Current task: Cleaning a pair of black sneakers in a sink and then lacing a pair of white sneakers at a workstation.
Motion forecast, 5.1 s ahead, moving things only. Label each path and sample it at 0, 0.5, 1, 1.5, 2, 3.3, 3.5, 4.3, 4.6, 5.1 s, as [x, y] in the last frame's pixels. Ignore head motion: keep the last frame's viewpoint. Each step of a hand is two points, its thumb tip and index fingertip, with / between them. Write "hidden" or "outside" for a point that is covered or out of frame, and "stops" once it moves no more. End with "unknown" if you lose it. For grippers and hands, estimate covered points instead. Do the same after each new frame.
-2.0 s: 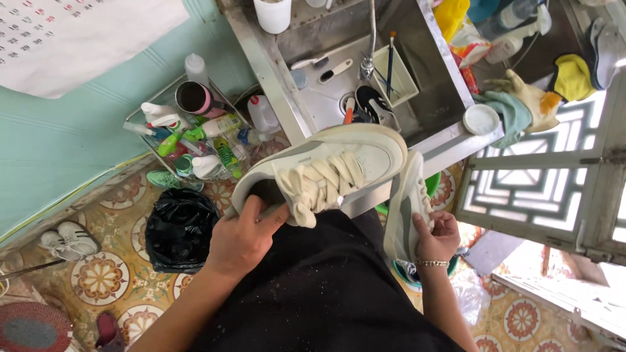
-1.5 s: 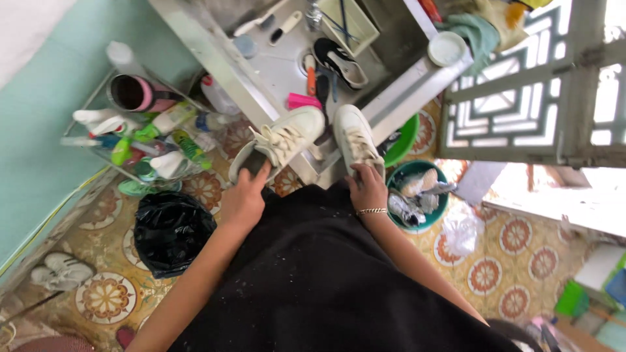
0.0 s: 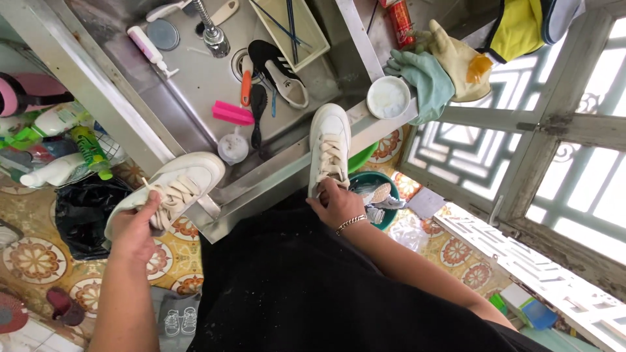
white sneaker with grey stripe and cream laces: [168, 196] [167, 187] [181, 215] [159, 255] [136, 273] [112, 262] [118, 270] [148, 297] [139, 289] [134, 277]
white sneaker with grey stripe and cream laces: [330, 152] [330, 147] [320, 156] stops
left hand: [156, 194]/[156, 192] [153, 185]/[159, 182] [124, 224]/[170, 205] [135, 268]/[177, 258] [147, 297]/[162, 276] [100, 279]/[126, 253] [136, 292]/[142, 263] [137, 306]/[152, 281] [138, 303]/[150, 280] [158, 296]/[153, 279]
right hand: [310, 200]/[323, 191] [314, 201]/[326, 190] [282, 217]/[294, 213] [164, 274]/[165, 270] [186, 269]/[186, 265] [169, 339]/[184, 324] [149, 311]/[150, 279] [193, 263]/[194, 246] [170, 312]/[166, 304] [175, 309]/[177, 302]

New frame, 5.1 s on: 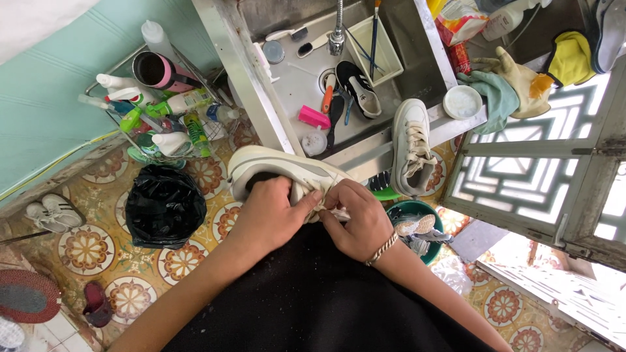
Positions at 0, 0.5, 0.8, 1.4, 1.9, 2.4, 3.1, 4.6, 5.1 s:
white sneaker with grey stripe and cream laces: [296, 180] [297, 169] [300, 171] [315, 177] [331, 172] [337, 170] [304, 162] [312, 168] [311, 161]
left hand: [320, 192]/[302, 191] [313, 175]/[299, 172] [305, 198]/[304, 189] [313, 218]/[315, 203] [306, 209]/[310, 194] [300, 190]/[304, 180] [302, 179]/[309, 177] [301, 164]/[292, 166] [307, 185]/[303, 170]
right hand: [325, 212]/[332, 203] [317, 183]/[325, 181] [332, 203]/[342, 192] [389, 194]/[426, 174] [393, 206]/[420, 180] [395, 194]/[416, 172] [320, 172]/[324, 158] [316, 185]/[324, 178] [315, 185]/[315, 174]

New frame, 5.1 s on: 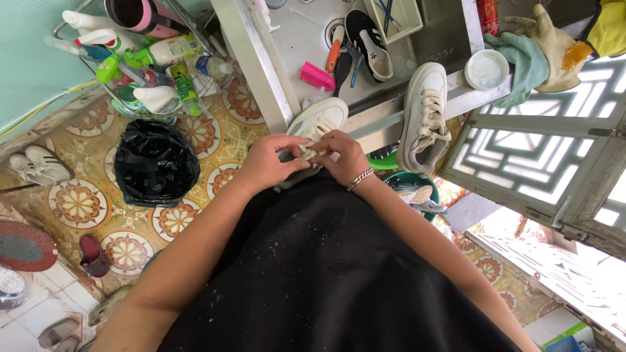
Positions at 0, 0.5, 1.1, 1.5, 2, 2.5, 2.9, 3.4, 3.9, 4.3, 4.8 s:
right hand: [314, 161]/[315, 149] [316, 158]/[315, 145] [314, 157]/[318, 151] [313, 159]/[316, 155] [310, 156]/[315, 148] [313, 157]/[315, 148] [312, 155]/[315, 150] [315, 158]/[318, 153] [318, 161]/[321, 155] [311, 161]/[316, 157] [315, 171]/[317, 165]

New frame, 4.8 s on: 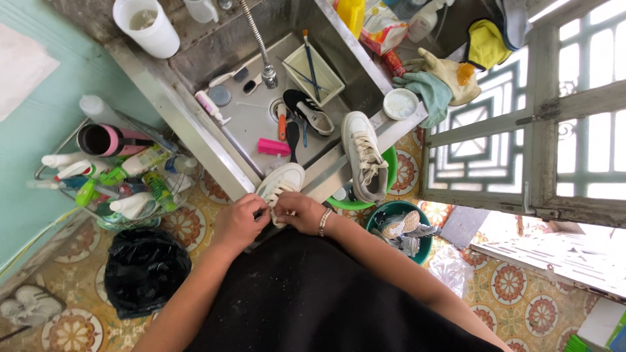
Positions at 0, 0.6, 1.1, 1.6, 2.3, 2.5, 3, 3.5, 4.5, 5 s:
white sneaker with grey stripe and cream laces: [277, 193] [273, 191] [273, 194] [274, 197] [278, 196] [276, 199] [272, 200] [269, 200] [271, 169] [243, 142]
left hand: [270, 212]/[266, 209] [267, 210]/[263, 208] [267, 209]/[263, 208] [264, 209]/[261, 207] [271, 205]/[272, 200] [260, 207]/[260, 203] [207, 229]/[207, 234] [247, 237]/[251, 244] [219, 193]/[260, 180] [177, 181]/[220, 161]
right hand: [279, 221]/[279, 215] [278, 224]/[282, 215] [281, 222]/[283, 217] [291, 206]/[292, 206] [292, 214]/[289, 185] [298, 213]/[293, 197] [311, 208]/[308, 206] [289, 206]/[297, 184] [271, 230]/[269, 215] [269, 255]/[279, 252]

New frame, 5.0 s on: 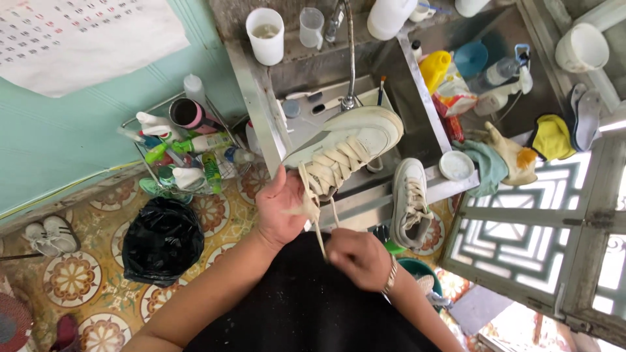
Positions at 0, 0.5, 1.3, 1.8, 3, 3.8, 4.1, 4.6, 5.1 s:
white sneaker with grey stripe and cream laces: [339, 152] [276, 151] [274, 201] [264, 188] [246, 180] [263, 160] [264, 159] [257, 173] [295, 254]
left hand: [275, 165]/[313, 160] [223, 177]/[266, 156] [221, 186]/[258, 186] [211, 164]/[249, 168] [241, 233]/[243, 187] [266, 196]/[272, 186] [268, 195]/[273, 184] [261, 199]/[269, 187] [278, 275]/[292, 233]
right hand: [332, 256]/[337, 258] [338, 239]/[337, 224] [231, 323]/[252, 299] [210, 347]/[238, 327] [340, 225]/[349, 220] [268, 237]/[265, 248] [273, 257]/[262, 262] [301, 247]/[292, 264] [306, 226]/[322, 226]

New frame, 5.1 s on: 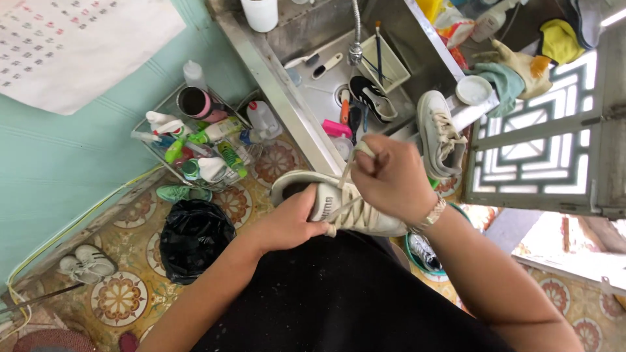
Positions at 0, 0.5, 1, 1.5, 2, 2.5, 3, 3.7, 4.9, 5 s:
white sneaker with grey stripe and cream laces: [337, 205] [347, 215] [311, 163] [311, 169] [311, 166] [284, 166] [294, 132] [293, 130] [301, 158] [303, 159]
left hand: [327, 228]/[330, 187] [322, 224]/[334, 202] [323, 200]/[330, 191] [307, 204]/[310, 192] [308, 194]/[310, 182] [298, 196]/[297, 183] [289, 169]/[291, 148] [293, 182]/[295, 147] [328, 209]/[329, 189] [333, 209]/[332, 187]
right hand: [350, 169]/[366, 165] [396, 123]/[371, 97] [326, 187]/[331, 179] [342, 230]/[343, 228] [376, 240]/[358, 214] [425, 163]/[430, 160] [315, 182]/[337, 158] [335, 173]/[333, 165] [332, 191]/[335, 181] [337, 189]/[339, 185]

